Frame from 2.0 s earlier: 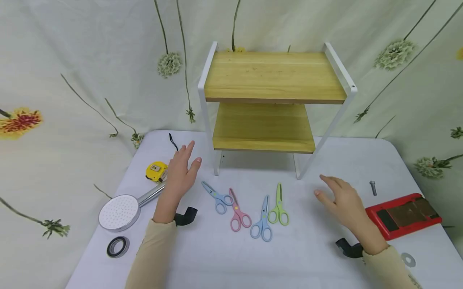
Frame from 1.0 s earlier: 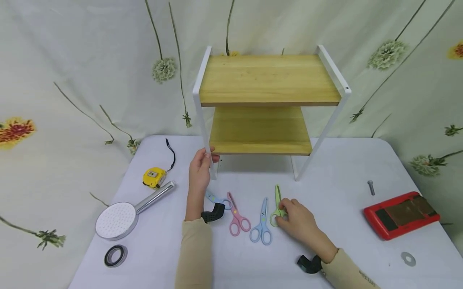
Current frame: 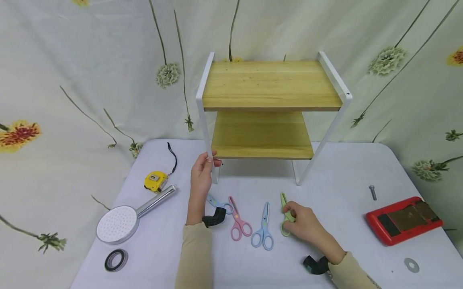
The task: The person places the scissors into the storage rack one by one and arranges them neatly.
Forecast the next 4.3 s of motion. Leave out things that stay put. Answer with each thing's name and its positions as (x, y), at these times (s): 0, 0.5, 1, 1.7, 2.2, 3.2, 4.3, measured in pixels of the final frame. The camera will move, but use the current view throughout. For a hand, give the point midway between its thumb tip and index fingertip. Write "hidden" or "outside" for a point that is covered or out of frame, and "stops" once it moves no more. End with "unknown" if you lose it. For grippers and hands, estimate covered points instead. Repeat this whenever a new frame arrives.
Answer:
green scissors: (287, 214) (279, 185) (239, 95) (220, 85) stops
right hand: (276, 218) (273, 187) (229, 103) (207, 89) (208, 89) (266, 164) (253, 234)

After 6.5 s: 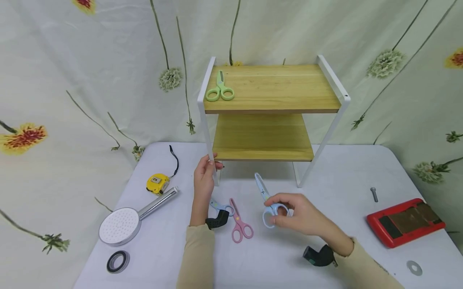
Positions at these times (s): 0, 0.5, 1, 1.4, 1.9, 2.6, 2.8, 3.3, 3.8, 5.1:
blue scissors: (269, 202) (267, 100) (252, 86) (250, 87) stops
right hand: (259, 213) (253, 115) (238, 92) (237, 95) (236, 95) (236, 96) (237, 94) (253, 150) (229, 217) (234, 229)

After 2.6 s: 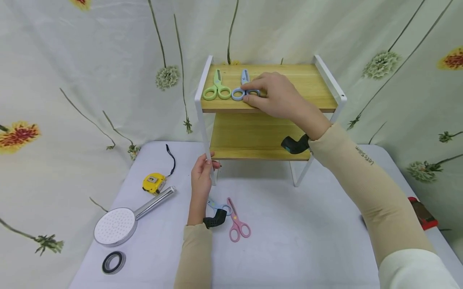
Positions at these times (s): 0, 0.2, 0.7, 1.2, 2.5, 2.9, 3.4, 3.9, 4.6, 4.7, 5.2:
pink scissors: (237, 222) (237, 222) (237, 222) (236, 222) (240, 220) (240, 220) (259, 190) (284, 94) (272, 87) stops
right hand: (234, 95) (234, 94) (251, 149) (226, 217) (231, 228) (230, 227) (252, 200) (270, 109) (260, 88) (260, 88) (266, 85)

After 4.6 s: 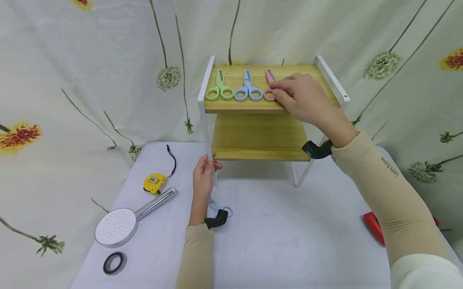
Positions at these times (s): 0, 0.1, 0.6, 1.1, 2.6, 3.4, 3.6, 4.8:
blue scissors: (218, 209) (218, 209) (218, 209) (218, 209) (217, 207) (226, 209) (228, 208) (267, 201)
right hand: (262, 88) (262, 89) (268, 85) (282, 127) (208, 212) (217, 215) (216, 216) (259, 212)

